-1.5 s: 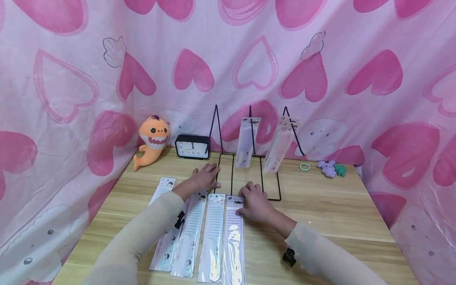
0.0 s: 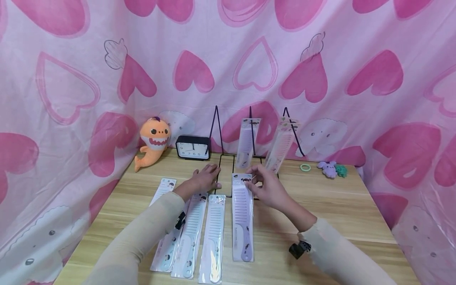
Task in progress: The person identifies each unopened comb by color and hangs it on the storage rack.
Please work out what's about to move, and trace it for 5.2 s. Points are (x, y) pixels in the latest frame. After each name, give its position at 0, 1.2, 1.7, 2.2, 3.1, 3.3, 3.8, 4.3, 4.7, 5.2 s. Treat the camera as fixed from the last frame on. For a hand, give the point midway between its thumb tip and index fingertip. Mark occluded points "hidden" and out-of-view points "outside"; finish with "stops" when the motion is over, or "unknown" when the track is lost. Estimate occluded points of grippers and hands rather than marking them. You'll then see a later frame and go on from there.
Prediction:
purple packaged comb: (243, 218) (253, 190) (251, 178) (247, 163) (247, 154) stops
right hand: (247, 181) (262, 159) (260, 150) (258, 137) (258, 129) (258, 129) (257, 134) (259, 165) (269, 189) (276, 190)

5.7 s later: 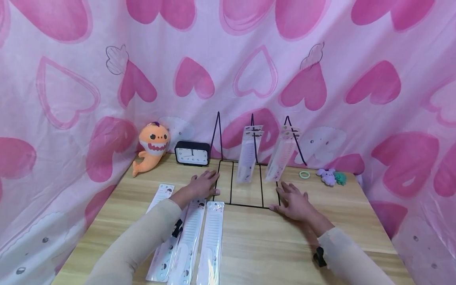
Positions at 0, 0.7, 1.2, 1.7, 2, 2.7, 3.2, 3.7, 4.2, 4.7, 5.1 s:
pale green packaged comb: (155, 202) (155, 202) (155, 202) (150, 220) (150, 220) (150, 220) (150, 218) (153, 209) (165, 190) (188, 187) (200, 183)
left hand: (221, 183) (208, 181) (181, 189) (168, 190) (164, 190) (164, 190) (164, 183) (168, 176) (181, 164) (197, 164) (202, 161)

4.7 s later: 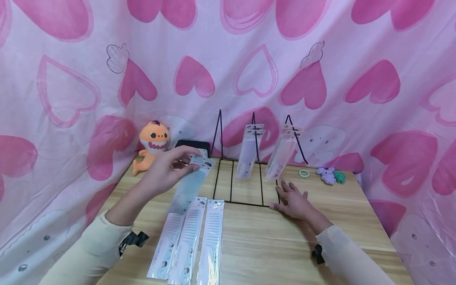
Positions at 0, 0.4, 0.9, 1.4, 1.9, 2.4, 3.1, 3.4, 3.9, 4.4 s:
pale green packaged comb: (190, 185) (206, 181) (209, 179) (214, 173) (218, 160) (218, 154) (218, 149) (223, 149) (217, 147) (217, 147)
left hand: (199, 163) (205, 159) (207, 157) (210, 147) (212, 134) (213, 128) (214, 124) (214, 124) (203, 132) (188, 180)

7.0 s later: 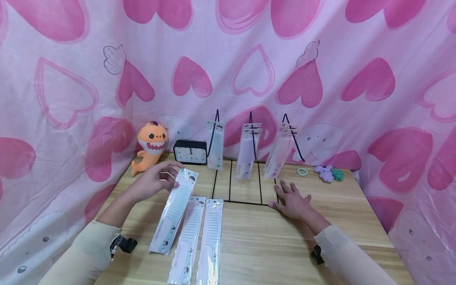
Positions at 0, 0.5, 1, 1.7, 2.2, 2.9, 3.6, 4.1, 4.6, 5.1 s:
pale green packaged comb: (175, 210) (188, 193) (201, 185) (208, 181) (212, 171) (215, 161) (215, 156) stops
left hand: (180, 177) (188, 170) (197, 162) (201, 159) (205, 148) (207, 136) (207, 134) (200, 135) (189, 166) (191, 197)

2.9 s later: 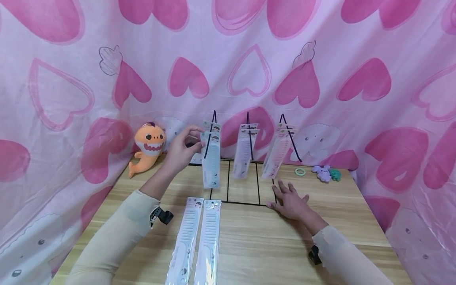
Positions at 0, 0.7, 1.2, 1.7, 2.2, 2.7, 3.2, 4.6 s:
pale green packaged comb: (186, 240) (186, 240) (186, 240) (186, 240) (186, 240) (186, 240) (186, 239) (192, 222)
left hand: (204, 137) (204, 134) (197, 136) (187, 167) (189, 198) (191, 205) (190, 206) (198, 186)

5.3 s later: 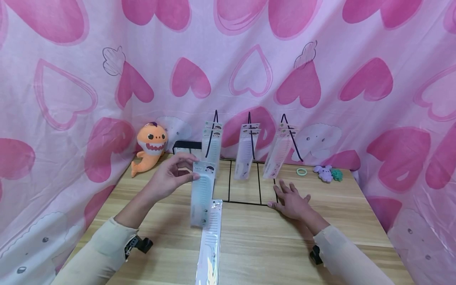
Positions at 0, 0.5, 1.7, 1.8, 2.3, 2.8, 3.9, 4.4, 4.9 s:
pale green packaged comb: (202, 194) (205, 188) (209, 174) (210, 172) (211, 164) stops
left hand: (197, 169) (198, 162) (204, 149) (205, 147) (206, 142) (205, 142) (200, 187) (213, 208) (211, 211)

